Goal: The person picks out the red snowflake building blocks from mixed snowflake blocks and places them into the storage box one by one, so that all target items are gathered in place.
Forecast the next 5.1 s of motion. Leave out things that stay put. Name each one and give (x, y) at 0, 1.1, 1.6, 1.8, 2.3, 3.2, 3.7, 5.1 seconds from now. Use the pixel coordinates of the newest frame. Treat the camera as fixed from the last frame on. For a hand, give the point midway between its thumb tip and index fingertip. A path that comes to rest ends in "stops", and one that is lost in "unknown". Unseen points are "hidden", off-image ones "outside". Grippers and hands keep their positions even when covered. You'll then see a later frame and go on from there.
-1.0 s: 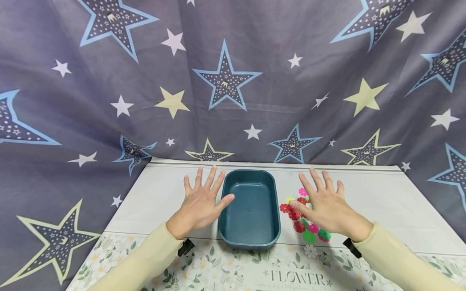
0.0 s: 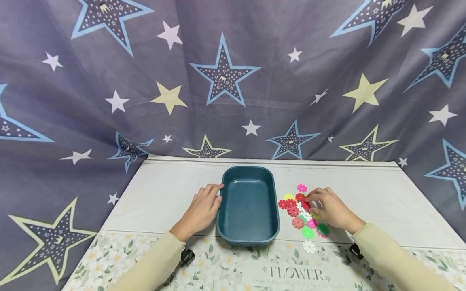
red snowflake block: (306, 202) (284, 186) (253, 181) (251, 183) (244, 192) (242, 190) (238, 184) (239, 185)
right hand: (300, 207) (275, 188) (246, 183) (245, 185) (239, 193) (242, 194) (238, 194) (294, 203)

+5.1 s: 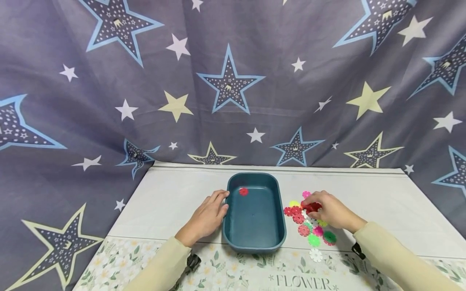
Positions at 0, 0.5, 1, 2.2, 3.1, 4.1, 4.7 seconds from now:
red snowflake block: (309, 209) (311, 211) (308, 212) (299, 202) (255, 201) (247, 209) (244, 202)
right hand: (300, 210) (302, 213) (299, 213) (289, 204) (248, 204) (240, 209) (239, 209)

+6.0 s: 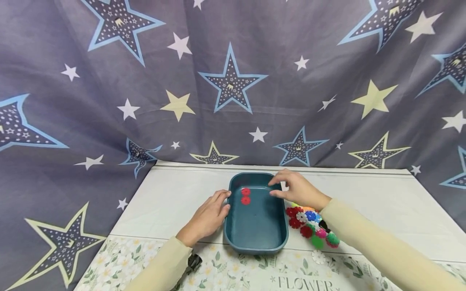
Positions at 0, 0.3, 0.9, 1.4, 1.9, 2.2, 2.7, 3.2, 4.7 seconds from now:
red snowflake block: hidden (308, 204) (309, 202) (309, 197) (289, 193) (271, 198) (252, 219) (250, 220) (245, 210)
right hand: (264, 190) (292, 193) (301, 205) (299, 200) (280, 194) (264, 200) (246, 223) (244, 221) (288, 198)

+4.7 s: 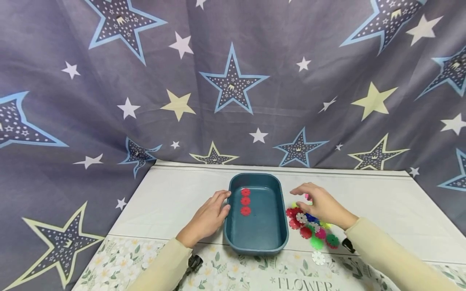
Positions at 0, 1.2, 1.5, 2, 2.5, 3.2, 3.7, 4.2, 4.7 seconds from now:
red snowflake block: hidden (324, 210) (320, 206) (288, 206) (258, 222) (248, 225) (246, 221) stops
right hand: (288, 199) (317, 212) (311, 207) (281, 208) (250, 224) (242, 226) (240, 224) (259, 198) (301, 203)

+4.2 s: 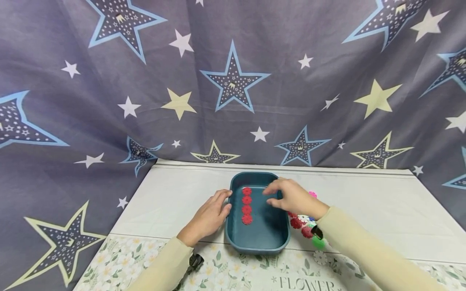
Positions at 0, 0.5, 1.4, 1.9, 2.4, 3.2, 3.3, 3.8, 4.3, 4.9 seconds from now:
red snowflake block: hidden hidden (319, 206) (296, 200) (262, 221) (250, 237) (249, 237) (245, 230) stops
right hand: (260, 198) (303, 202) (310, 206) (288, 202) (255, 222) (244, 240) (244, 240) (244, 231) (282, 202) (299, 216)

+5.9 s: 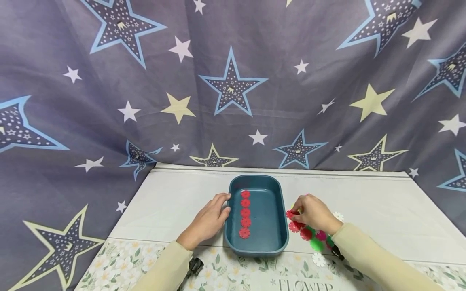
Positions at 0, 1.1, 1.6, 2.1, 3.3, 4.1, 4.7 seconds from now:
red snowflake block: (294, 213) (272, 196) (257, 200) (257, 196) stops
right hand: (287, 214) (264, 197) (251, 201) (251, 199) (284, 192) (282, 216) (285, 207)

